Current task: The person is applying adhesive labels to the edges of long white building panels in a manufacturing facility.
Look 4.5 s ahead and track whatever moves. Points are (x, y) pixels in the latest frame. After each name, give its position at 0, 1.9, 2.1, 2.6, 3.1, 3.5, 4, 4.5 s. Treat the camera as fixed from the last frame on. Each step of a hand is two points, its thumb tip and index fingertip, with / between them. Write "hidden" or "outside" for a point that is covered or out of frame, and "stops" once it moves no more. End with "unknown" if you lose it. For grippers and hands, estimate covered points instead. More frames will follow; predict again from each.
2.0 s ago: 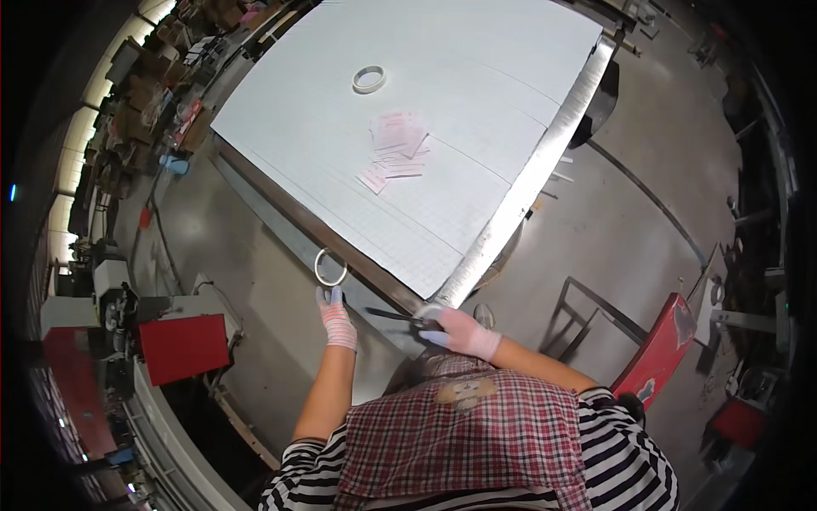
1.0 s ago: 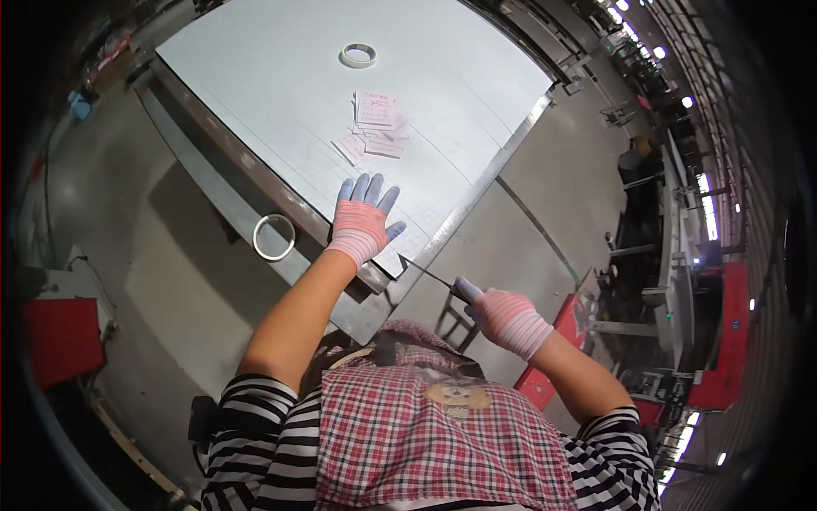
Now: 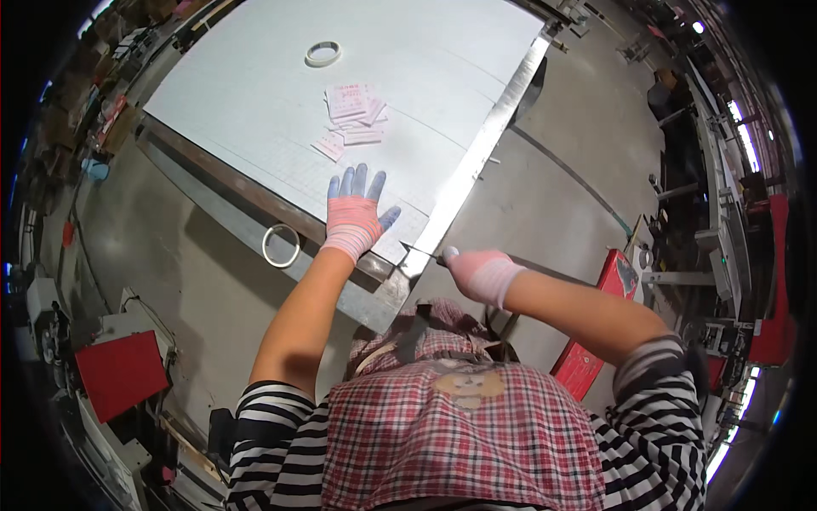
long knife with metal handle: (437, 258) (403, 103) stops
bundle of white-backed dark strips: hidden (280, 194) (283, 203) (279, 201) (272, 200) (264, 197) (352, 200) (645, 79)
brown square metal bar: (253, 194) (248, 185) (223, 171) stops
left hand: (394, 207)/(380, 170) (338, 275)/(349, 262) (340, 260)/(351, 251) (344, 240)/(361, 240) (361, 229)/(372, 226) (365, 255)/(358, 234) (176, 186)/(215, 122) (607, 92)/(578, 56)
right hand: (463, 269)/(460, 264) (422, 237)/(399, 230) (418, 237)/(399, 238) (418, 224)/(396, 228) (414, 237)/(397, 237) (314, 234)/(305, 192) (614, 242)/(550, 151) (654, 193)/(641, 160)

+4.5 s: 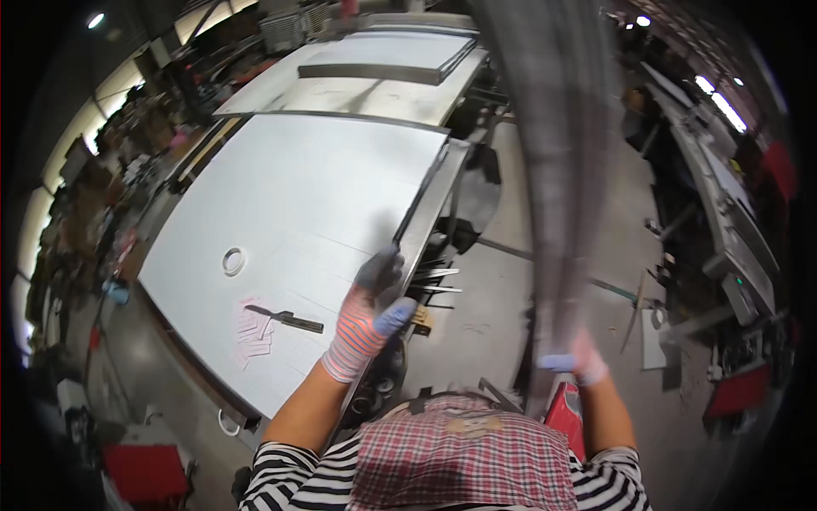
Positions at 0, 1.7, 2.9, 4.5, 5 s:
long knife with metal handle: (285, 318) (475, 204) (475, 189) (439, 250) (421, 261)
bundle of white-backed dark strips: (562, 160) (442, 173) stops
left hand: (394, 308)/(377, 256) (422, 136)/(419, 140) (430, 144)/(416, 144) (419, 151)/(407, 144) (411, 146)/(399, 143)
right hand: (536, 366)/(529, 317) (485, 141)/(482, 142) (466, 140)/(467, 142) (469, 161)/(475, 179) (470, 151)/(466, 155)

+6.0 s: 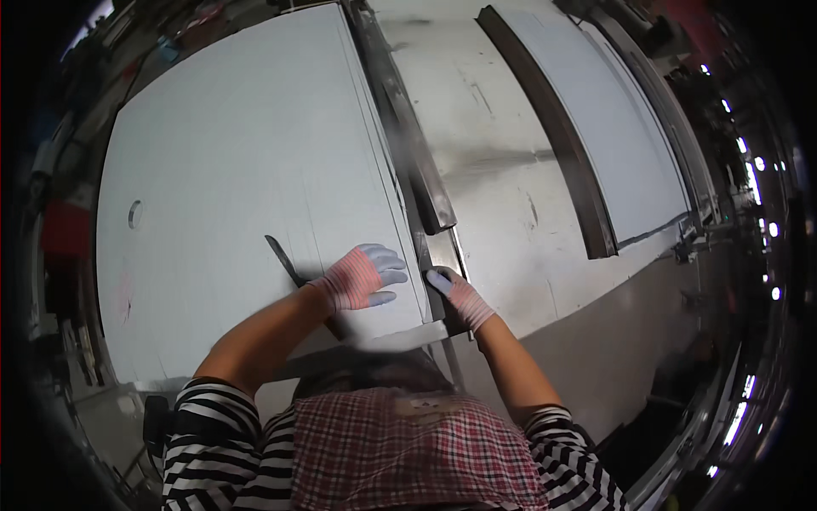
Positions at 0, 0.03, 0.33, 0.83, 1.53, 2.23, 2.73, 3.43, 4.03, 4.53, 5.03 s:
long knife with metal handle: (299, 280) (299, 280) (299, 280) (299, 280) (299, 280) (299, 280) (299, 280) (299, 280) (355, 341) (449, 389) (458, 390)
bundle of thin edge offcuts: (403, 185) (403, 187) (409, 194) (412, 210) (427, 276) (523, 274) (524, 279) (500, 306) stops
shiny square metal bar: (408, 128) (408, 128) (408, 128) (408, 128) (408, 128) (408, 128) (408, 128) (385, 216) (412, 185) (407, 184) (411, 192)
left hand: (393, 294)/(402, 275) (394, 295)/(403, 276) (395, 297)/(408, 277) (392, 313)/(400, 292) (416, 366)/(425, 351) (416, 353)/(424, 339) (416, 356)/(428, 337) (417, 352)/(424, 338) (416, 343)/(441, 327) (438, 347)/(438, 333) (441, 355)/(437, 331)
right hand: (430, 271)/(434, 270) (430, 271)/(432, 271) (424, 280)/(422, 280) (433, 296)/(422, 287) (448, 359)/(438, 330) (552, 432)/(550, 370) (502, 307)/(518, 282) (437, 309)/(449, 287) (374, 403)/(378, 390) (457, 448)/(469, 429) (460, 434)/(467, 423)

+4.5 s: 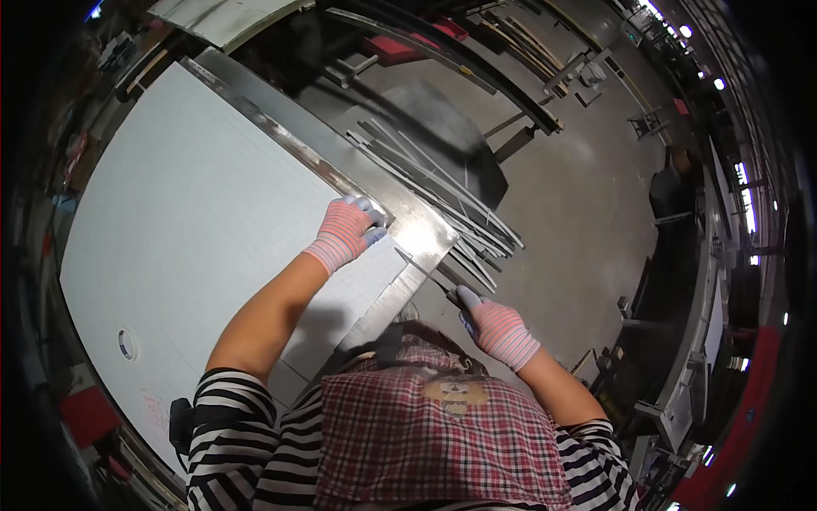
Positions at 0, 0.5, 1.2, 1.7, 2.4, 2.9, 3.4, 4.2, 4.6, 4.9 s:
long knife with metal handle: (449, 293) (444, 281) (422, 282) (415, 285) (378, 280) (389, 287) (368, 318) (275, 299) stops
left hand: (381, 234)/(375, 224) (392, 241)/(375, 224) (388, 246)/(371, 224) (382, 247)/(365, 223) (379, 248)/(359, 227) (381, 246)/(361, 224) (374, 243)/(359, 220) (367, 236)/(361, 220) (386, 272)/(369, 246) (384, 272)/(368, 249)
right hand: (468, 317)/(465, 292) (452, 294)/(453, 281) (445, 292)/(443, 285) (439, 295)/(439, 292) (399, 286)/(399, 287) (418, 295)/(418, 294) (398, 332)/(395, 321) (388, 251)/(391, 253) (388, 247)/(391, 251) (406, 245)/(397, 249)

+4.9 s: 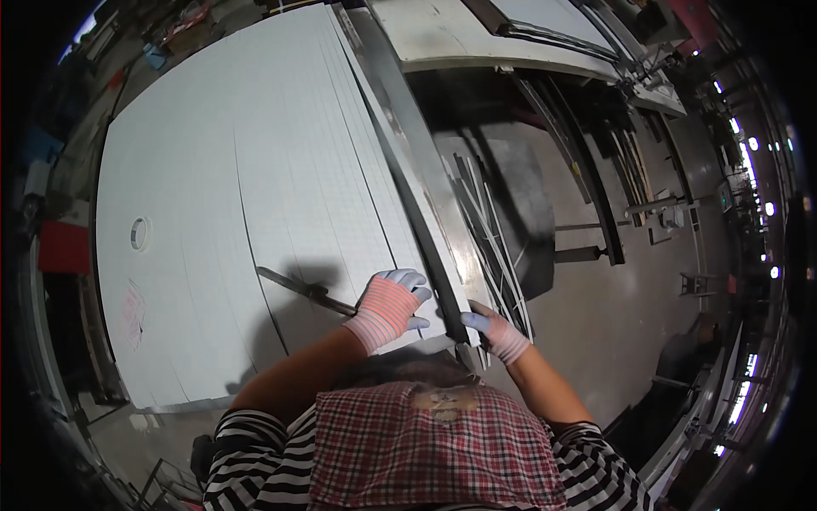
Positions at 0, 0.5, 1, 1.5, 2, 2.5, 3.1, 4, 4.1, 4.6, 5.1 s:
bundle of long white-backed dark strips: (415, 198) (426, 222) (352, 267) (194, 327) (107, 317) (130, 356) (144, 340) (132, 266) (133, 265) (113, 239) (113, 239)
brown square metal bar: hidden hidden hidden (100, 259) (100, 259) (100, 259) (100, 259) (100, 259) (100, 259) (100, 259) (103, 281)
left hand: (426, 322)/(424, 293) (336, 138)/(406, 144) (211, 237)/(305, 204) (100, 344)/(121, 354) (62, 333)/(74, 328) (106, 358)/(121, 355) (149, 353)/(151, 337) (121, 318)/(133, 312) (123, 315)/(134, 310) (110, 325)/(111, 305) (118, 312)/(105, 292)
right hand: (461, 313)/(447, 306) (480, 464)/(523, 398) outside/(454, 505) outside (207, 495)/(217, 488) (203, 503)/(212, 487) (183, 480)/(193, 467) (147, 393)/(158, 390) (146, 392)/(156, 389) (152, 410)/(163, 402) (182, 453)/(190, 447)

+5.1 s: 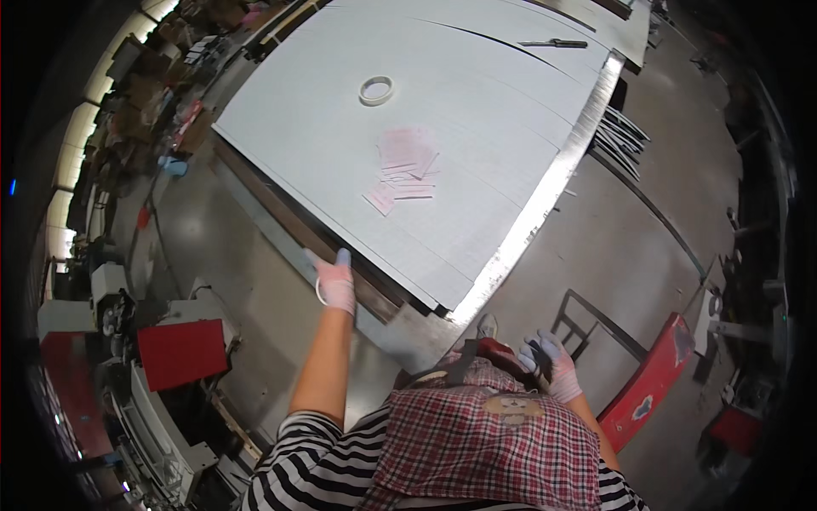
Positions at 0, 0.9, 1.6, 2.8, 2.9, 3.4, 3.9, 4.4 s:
brown square metal bar: (300, 230) (248, 227) (257, 173) (241, 181) (245, 179) (248, 175) (256, 196) (246, 183)
left hand: (342, 252)/(303, 252) (263, 345)/(268, 318) (218, 350)/(221, 347) (231, 109)/(235, 110) (246, 81)/(250, 80) outside outside outside
right hand: (544, 338)/(539, 331) (276, 339)/(278, 328) (242, 177)/(245, 177) (252, 186)/(257, 191) (253, 195)/(255, 197) (253, 195)/(265, 207) (248, 215)/(248, 225) (232, 195)/(233, 202)

